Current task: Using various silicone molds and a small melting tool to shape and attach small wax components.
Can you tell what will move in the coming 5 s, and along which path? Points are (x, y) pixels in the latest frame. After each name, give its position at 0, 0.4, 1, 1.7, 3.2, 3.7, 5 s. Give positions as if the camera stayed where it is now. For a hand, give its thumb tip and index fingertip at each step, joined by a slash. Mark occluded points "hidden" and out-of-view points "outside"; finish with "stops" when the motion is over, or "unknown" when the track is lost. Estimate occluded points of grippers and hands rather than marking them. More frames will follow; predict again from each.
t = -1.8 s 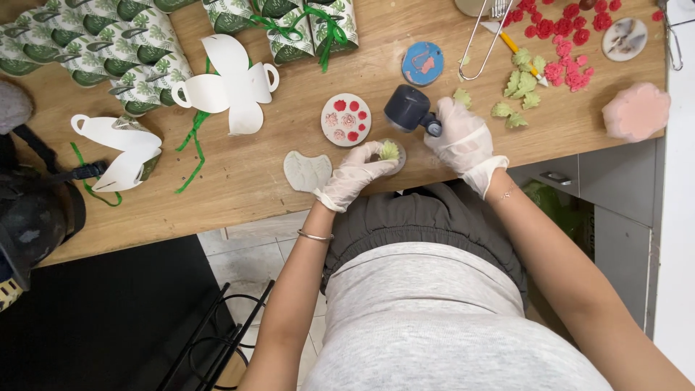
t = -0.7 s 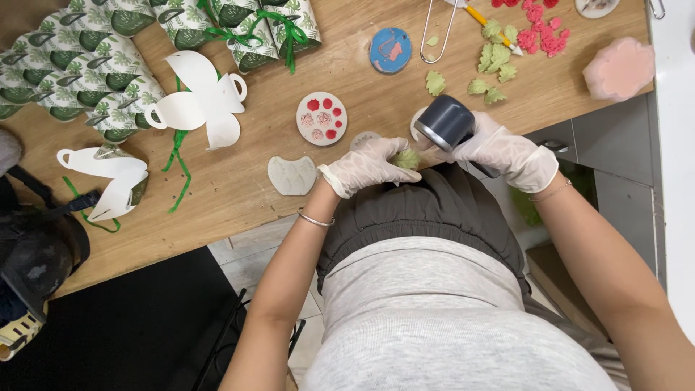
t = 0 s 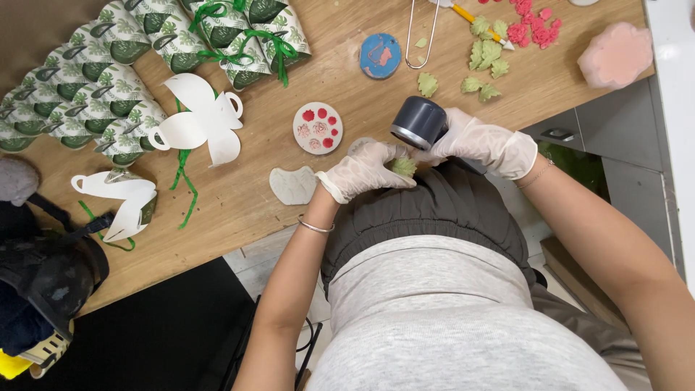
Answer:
dark blue handheld fan: (421, 124) (422, 126) (440, 94) (473, 54) (442, 151) (484, 129) (566, 89)
light green wax leaf: (404, 166) (405, 168) (404, 156) (386, 123) (416, 130) (447, 119) (512, 87)
left hand: (413, 188)/(412, 157) (415, 189)/(414, 161) (416, 174)/(409, 163) (358, 117)/(390, 120) (403, 133)/(414, 133) (435, 123)/(447, 119) (492, 80)/(509, 83)
right hand: (417, 162)/(413, 144) (415, 162)/(417, 146) (425, 132)/(427, 117) (456, 82)/(469, 62) (428, 165)/(454, 140) (473, 145)/(498, 109) (550, 116)/(570, 72)

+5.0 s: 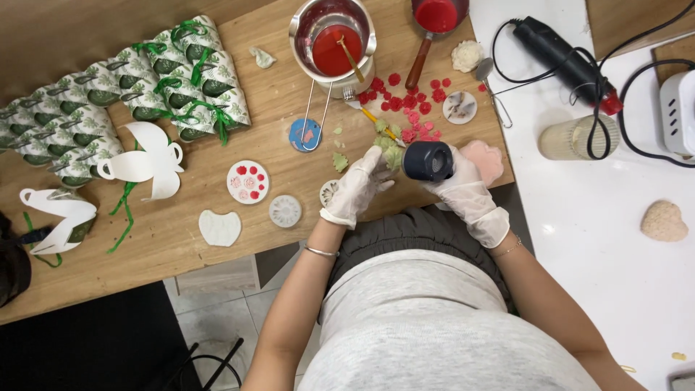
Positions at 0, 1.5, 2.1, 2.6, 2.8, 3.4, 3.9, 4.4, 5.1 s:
dark blue handheld fan: (429, 162) (423, 141) (423, 142) (419, 141) (420, 140) (416, 140) (416, 139) (419, 139) (430, 134)
light green wax leaf: (392, 156) (391, 152) (386, 150) (385, 145) (386, 144) (385, 142) (383, 142) (383, 140) (389, 138)
left hand: (374, 149)/(393, 154) (376, 143)/(385, 150) (369, 144)/(377, 147) (365, 145)/(374, 145) (368, 144)/(377, 142) (368, 144)/(377, 142) (366, 145)/(375, 142) (359, 141)/(372, 138) (367, 139)/(381, 138)
right hand: (420, 180)/(431, 150) (416, 162)/(424, 132) (417, 162)/(425, 132) (413, 163)/(421, 133) (412, 163)/(421, 130) (410, 162)/(410, 125) (410, 162)/(411, 121) (413, 163)/(414, 122) (420, 159)/(425, 118)

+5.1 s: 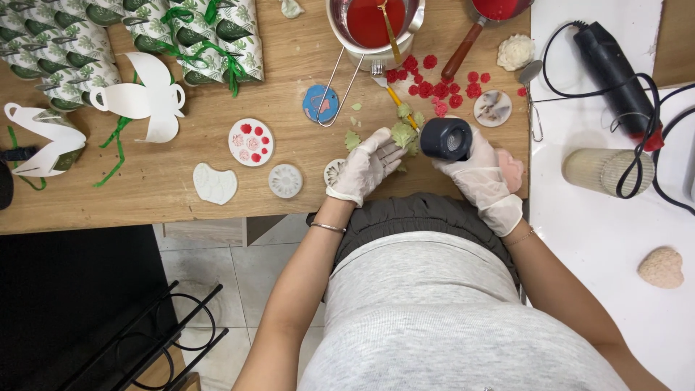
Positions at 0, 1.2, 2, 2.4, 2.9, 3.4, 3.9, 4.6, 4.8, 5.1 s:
dark blue handheld fan: (446, 140) (439, 141) (430, 146) (434, 145) (441, 138) (444, 138) (437, 145) (435, 150) (442, 145) (440, 144)
light green wax leaf: (403, 135) (400, 143) (398, 142) (398, 143) (401, 145) (400, 147) (400, 150) (403, 149) stops
left hand: (381, 132)/(393, 132) (389, 133)/(394, 138) (386, 132)/(396, 140) (384, 135)/(395, 141) (386, 136)/(397, 139) (387, 137)/(395, 143) (387, 137)/(394, 145) (389, 137)/(399, 143) stops
right hand: (430, 164)/(445, 122) (426, 163)/(439, 126) (422, 167)/(435, 129) (425, 167)/(441, 134) (428, 160)/(441, 127) (432, 161)/(447, 128) (428, 168)/(444, 133) (425, 173)/(435, 135) (430, 166)/(444, 132) (427, 168)/(441, 126)

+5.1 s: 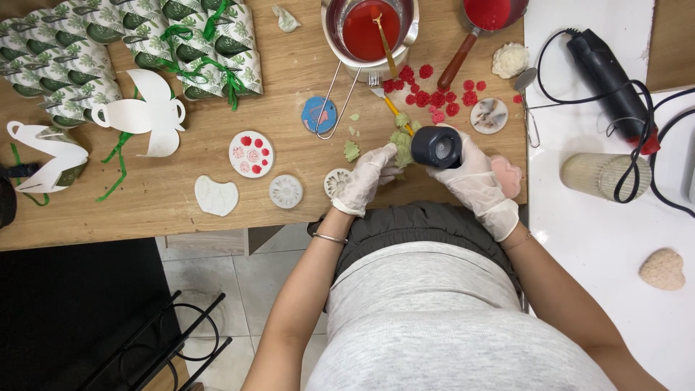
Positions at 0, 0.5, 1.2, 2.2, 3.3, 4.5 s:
dark blue handheld fan: (437, 148) (433, 150) (441, 154) (443, 156) (462, 146) (475, 149)
light green wax leaf: (403, 156) (399, 155) (401, 157) (411, 162) (417, 147) (429, 157)
left hand: (390, 146)/(399, 153) (387, 144)/(398, 150) (387, 151)/(392, 158) (404, 159)/(407, 164) (404, 153)/(411, 149) (420, 152)/(423, 156)
right hand: (425, 172)/(436, 130) (424, 170)/(436, 131) (425, 171)/(441, 145) (429, 174)/(441, 150) (451, 164)/(460, 141) (468, 178)/(499, 121)

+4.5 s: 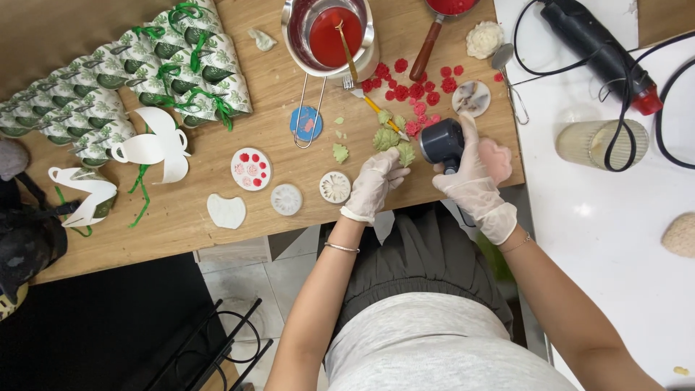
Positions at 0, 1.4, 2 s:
dark blue handheld fan: (443, 143) (367, 181) (375, 176)
light green wax leaf: (405, 153) (351, 178) (351, 159)
left hand: (392, 151)/(400, 153) (346, 191)/(352, 179) (348, 171)/(352, 164)
right hand: (440, 173)/(464, 111) (366, 205)/(388, 159) (377, 203)/(399, 153)

